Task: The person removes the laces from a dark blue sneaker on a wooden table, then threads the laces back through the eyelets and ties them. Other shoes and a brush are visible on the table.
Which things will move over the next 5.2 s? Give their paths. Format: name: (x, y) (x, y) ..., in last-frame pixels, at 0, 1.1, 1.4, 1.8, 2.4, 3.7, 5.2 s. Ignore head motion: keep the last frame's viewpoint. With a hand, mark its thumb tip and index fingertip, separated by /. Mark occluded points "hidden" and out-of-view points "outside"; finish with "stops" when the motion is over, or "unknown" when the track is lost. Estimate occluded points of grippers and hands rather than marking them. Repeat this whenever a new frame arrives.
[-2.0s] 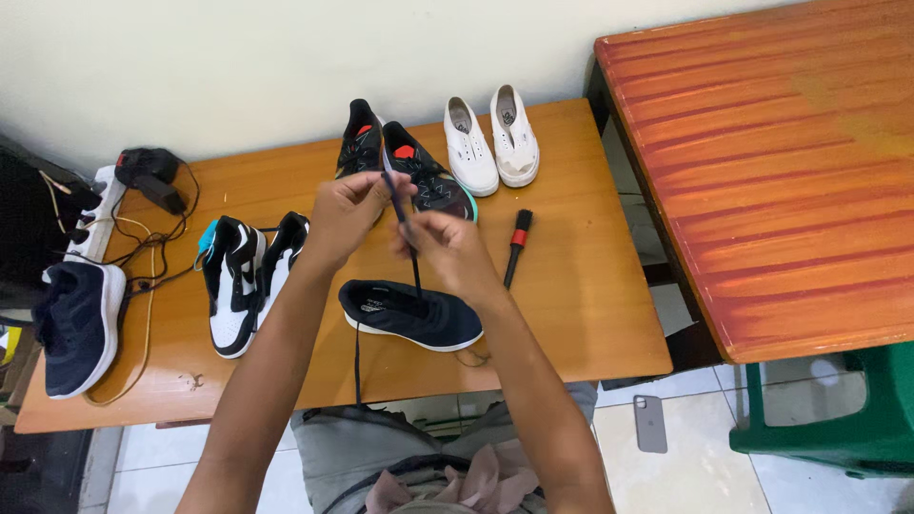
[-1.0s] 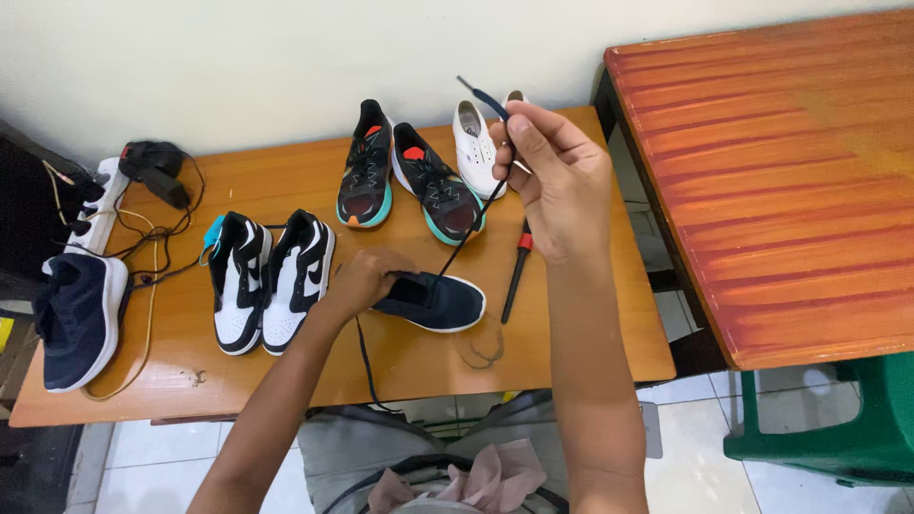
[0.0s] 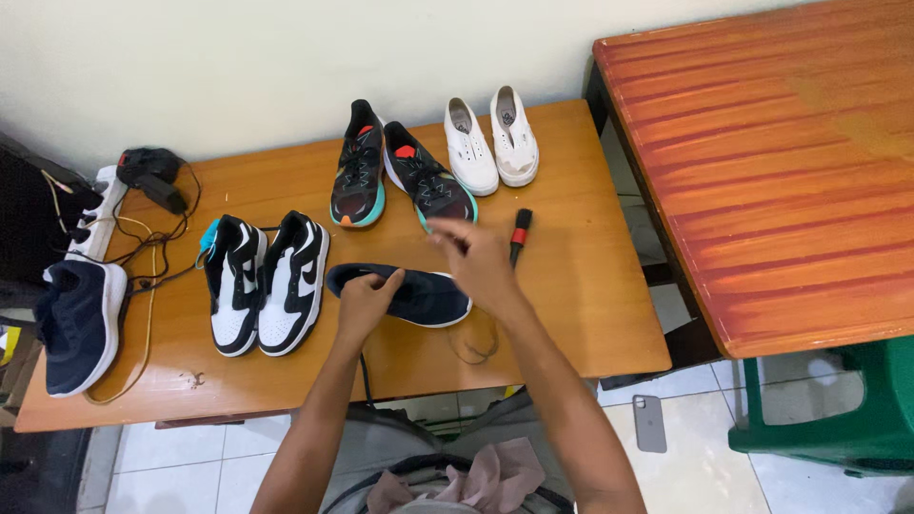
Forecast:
dark blue sneaker with white sole: (406, 294) (395, 294) (399, 291) (407, 288) (387, 286) (395, 279) (395, 283)
dark blue shoelace: (440, 266) (359, 368) (359, 371) (362, 362) (354, 340) (363, 369) (368, 345)
left hand: (400, 273)/(392, 288) (387, 290)/(398, 282) (403, 291)/(401, 285) (400, 276)/(395, 279) (311, 250)/(315, 256) (404, 272)/(402, 274) (402, 282)/(403, 281)
right hand: (437, 239)/(432, 225) (412, 281)/(404, 277) (411, 277)/(406, 273) (415, 274)/(413, 267) (414, 278)/(411, 267) (413, 269)/(405, 260) (410, 279)/(411, 261)

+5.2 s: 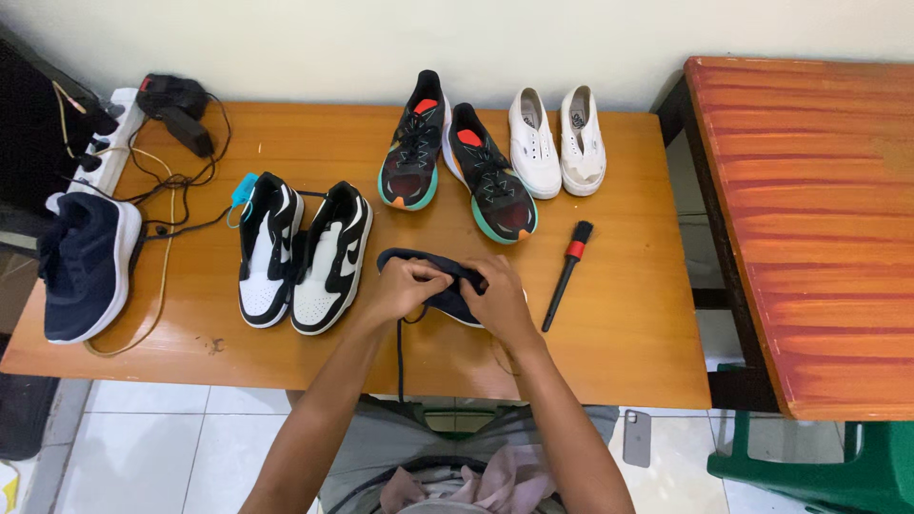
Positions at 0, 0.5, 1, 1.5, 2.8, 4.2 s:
dark blue sneaker with white sole: (448, 287) (424, 294) (439, 256) (432, 287) (435, 282) (443, 272)
dark blue shoelace: (400, 343) (392, 348) (412, 338) (425, 304) (439, 300) (442, 289)
left hand: (445, 281)/(444, 280) (409, 303)/(414, 299) (407, 281)/(419, 277) (405, 264)/(387, 231) (401, 246)/(395, 220) (425, 296)/(411, 277)
right hand: (461, 282)/(463, 263) (458, 321)/(442, 266) (456, 225)/(469, 202) (421, 242)/(414, 215) (475, 314)/(465, 292) (463, 295)/(466, 282)

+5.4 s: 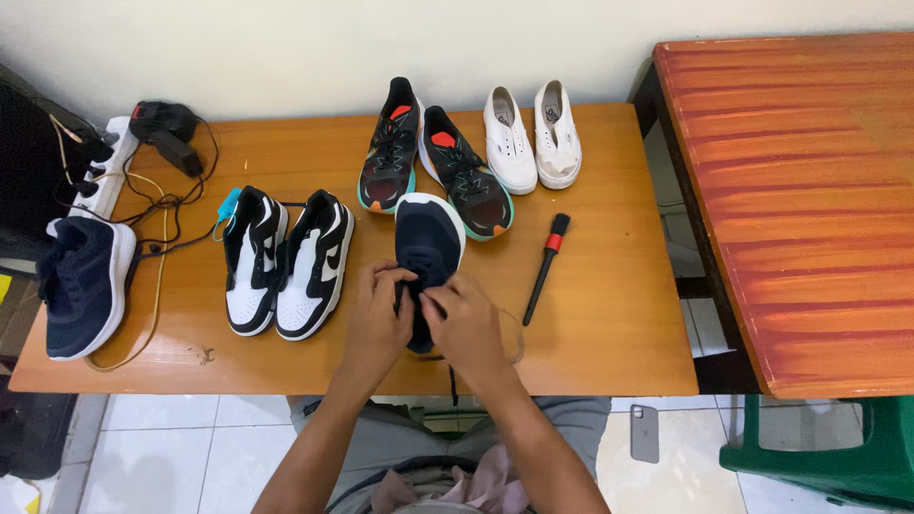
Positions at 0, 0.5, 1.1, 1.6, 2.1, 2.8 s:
dark blue shoelace: (421, 287) (420, 286) (422, 283) (424, 280) (417, 276) (423, 268)
left hand: (409, 291)/(406, 275) (415, 283)/(408, 277) (423, 279)/(409, 283) (418, 277)/(409, 269) (415, 277)/(404, 275) (405, 281)/(393, 275)
right hand: (423, 296)/(427, 290) (419, 290)/(424, 270) (425, 284)/(427, 280) (429, 273)/(433, 269) (422, 274)/(424, 266) (468, 221)/(469, 249)

